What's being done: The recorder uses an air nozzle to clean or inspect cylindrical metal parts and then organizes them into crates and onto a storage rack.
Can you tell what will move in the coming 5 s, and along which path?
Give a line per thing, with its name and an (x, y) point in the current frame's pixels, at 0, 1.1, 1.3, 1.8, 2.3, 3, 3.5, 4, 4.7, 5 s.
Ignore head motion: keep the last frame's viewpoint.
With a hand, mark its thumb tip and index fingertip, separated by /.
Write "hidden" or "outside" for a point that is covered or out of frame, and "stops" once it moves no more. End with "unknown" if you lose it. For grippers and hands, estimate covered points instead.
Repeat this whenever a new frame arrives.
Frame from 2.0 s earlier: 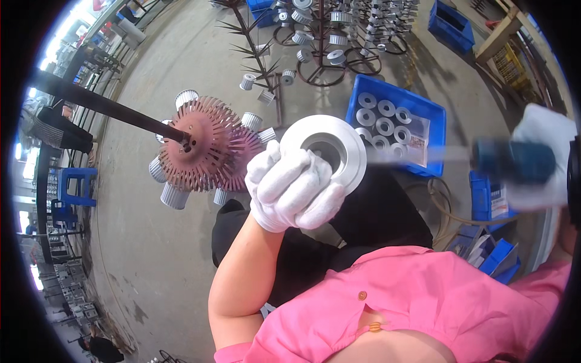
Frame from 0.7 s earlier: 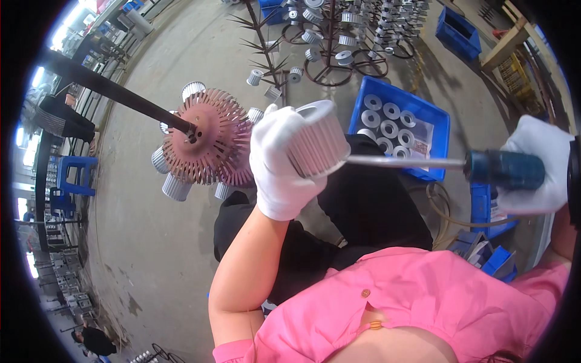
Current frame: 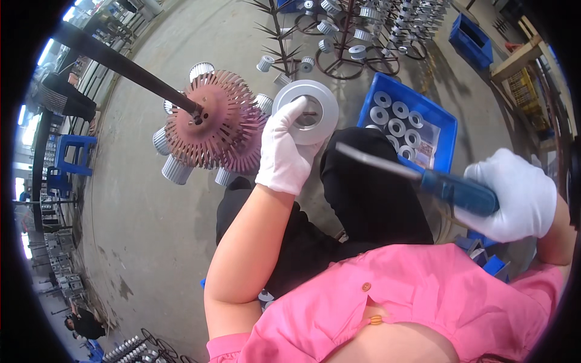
ribbed silver metal pulley: (306, 112) (315, 119) (319, 121) (325, 122) (312, 113) (303, 130) (288, 131) stops
teal air blow gun with metal nozzle: (436, 183) (427, 184) (423, 175) (419, 178) (446, 178) (473, 188) (464, 162) (458, 182) (457, 197) (461, 173)
left hand: (301, 103)/(302, 95) (299, 100)/(307, 93) (304, 101)/(310, 94) (312, 101)/(316, 95) (311, 116)/(315, 94) (294, 95)/(347, 81) (280, 104)/(328, 82) (272, 97)/(329, 86) (267, 96)/(329, 88) (268, 95)/(330, 87)
right hand: (469, 206)/(477, 201) (462, 205)/(467, 197) (459, 201)/(463, 194) (460, 198)/(469, 194) (480, 197)/(487, 196) (490, 221)/(495, 207) (484, 213)/(487, 208) (479, 212)/(483, 211) stops

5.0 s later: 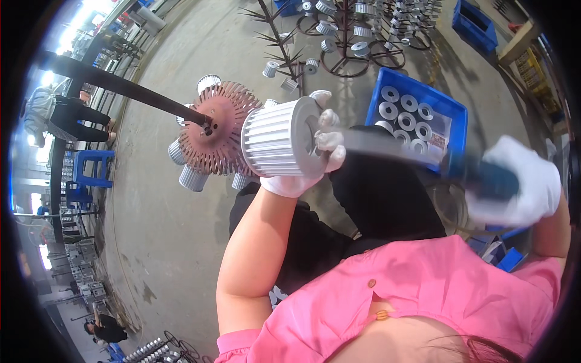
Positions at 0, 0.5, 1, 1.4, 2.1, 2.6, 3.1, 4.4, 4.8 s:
ribbed silver metal pulley: (284, 139) (289, 134) (302, 133) (316, 136) (329, 147) (326, 142) (319, 121) (319, 129) (323, 135)
teal air blow gun with metal nozzle: (458, 165) (477, 160) (489, 161) (488, 169) (489, 167) (479, 184) (456, 212) (478, 180) (477, 172)
left hand: (264, 106)/(320, 92) (263, 107)/(312, 87) (269, 117)/(314, 95) (282, 120)/(318, 95) (299, 141)/(326, 104) (295, 120)/(320, 104) (301, 110)/(334, 101) (264, 123)/(313, 101) (281, 118)/(321, 97)
right hand: (481, 209)/(486, 200) (495, 213)/(506, 206) (499, 216)/(497, 201) (503, 214)/(506, 203) (509, 209)/(515, 200) (507, 213)/(512, 207) (490, 217)/(500, 212) (494, 211)/(491, 197) (496, 201)/(492, 188)

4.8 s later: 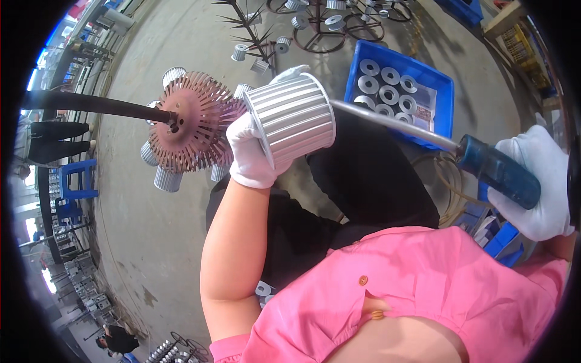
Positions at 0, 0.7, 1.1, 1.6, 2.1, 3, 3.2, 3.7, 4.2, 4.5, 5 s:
ribbed silver metal pulley: (291, 118) (326, 135) (330, 127) (322, 87) (422, 89) (433, 99) (429, 91) stops
teal air blow gun with metal nozzle: (475, 156) (389, 120) (378, 126) (365, 132) stops
newspaper sheet with colour photo: hidden hidden hidden hidden hidden hidden hidden (529, 241) (550, 171) (344, 137) (244, 348)
left hand: (238, 105)/(288, 75) (305, 103)/(359, 91) (291, 115)/(318, 102) (311, 88)/(308, 71) (429, 93)/(409, 76) (287, 115)/(287, 117) (274, 117)/(277, 113) (278, 98)/(279, 96) (324, 73)/(320, 57) (332, 217)/(245, 193) (282, 338)/(280, 330)
right hand: (498, 193)/(493, 176) (388, 138)/(388, 135) (350, 137)/(356, 136) (383, 86)/(362, 80) (422, 93)/(413, 90) (431, 100)/(431, 103) (429, 92)/(425, 88) (504, 243)/(513, 258) (535, 155)/(536, 145) (327, 221)/(321, 216) (245, 298)/(243, 296)

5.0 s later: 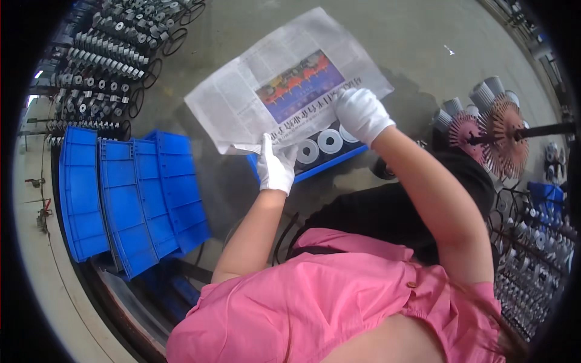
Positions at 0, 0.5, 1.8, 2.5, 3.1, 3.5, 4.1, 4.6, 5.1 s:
blue plastic crate of pulleys: (441, 279) (441, 279) (441, 279) (441, 279) (436, 273) (459, 295) (500, 320) (488, 346) (383, 181)
newspaper sheet with colour photo: (290, 86) (306, 126) (324, 123) stops
left hand: (266, 132)/(273, 130) (278, 168)/(273, 167) (292, 150)/(288, 142) (477, 248)/(476, 228) (455, 239)/(456, 236) (481, 258)/(480, 257) (533, 285)/(530, 284) unknown
right hand: (348, 105)/(348, 102) (350, 148)/(350, 147) (369, 157)/(364, 131) (412, 314)/(404, 311) (410, 307)/(410, 307) (429, 333)/(428, 331) outside unknown

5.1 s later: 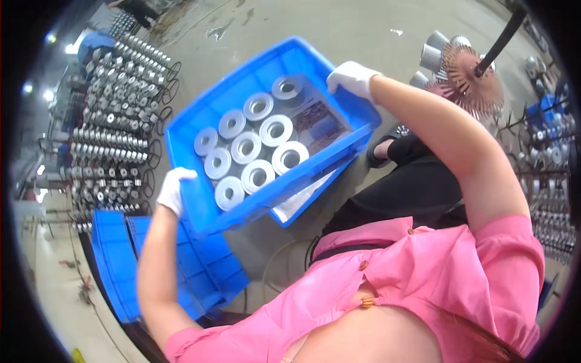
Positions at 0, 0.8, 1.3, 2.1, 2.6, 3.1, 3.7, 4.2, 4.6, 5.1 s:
blue plastic crate of pulleys: (268, 136) (267, 137) (266, 141) (265, 144) (264, 145) (269, 142) (268, 146) (236, 128) stops
left hand: (191, 172)/(195, 173) (211, 196)/(215, 195) (212, 198)/(217, 198) (233, 188)/(246, 187) (242, 196)/(254, 194) (247, 199)/(258, 195) (242, 211)/(252, 209) (169, 61)/(199, 24) unknown
right hand: (331, 88)/(330, 88) (311, 88)/(309, 88) (308, 90)/(305, 90) (314, 100)/(322, 96) (318, 93)/(315, 91) (327, 95)/(323, 89) (326, 96)/(328, 86) (320, 71)/(326, 33) (516, 153)/(519, 162) unknown

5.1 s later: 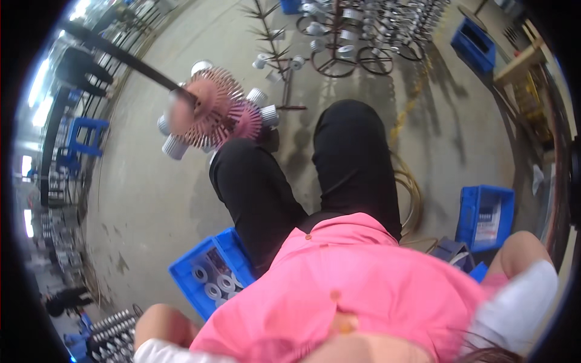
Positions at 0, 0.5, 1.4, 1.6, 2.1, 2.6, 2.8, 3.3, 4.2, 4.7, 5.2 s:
left hand: outside outside (230, 166)/(214, 157) (194, 165)/(191, 165) (164, 114)/(163, 114) (165, 113)/(167, 113) (166, 114)/(168, 114) (154, 102)/(152, 103) (173, 95)/(176, 106) (171, 99)/(176, 111) (168, 113)/(172, 123)
right hand: (461, 336)/(436, 345) (501, 273)/(490, 287) (264, 127)/(266, 122) (239, 85)/(245, 67) (157, 66)/(165, 70) (150, 65)/(156, 68) (150, 67)/(157, 70) (155, 67)/(162, 72) (162, 72)/(169, 79) (160, 79)/(168, 86) (148, 90)/(157, 93)

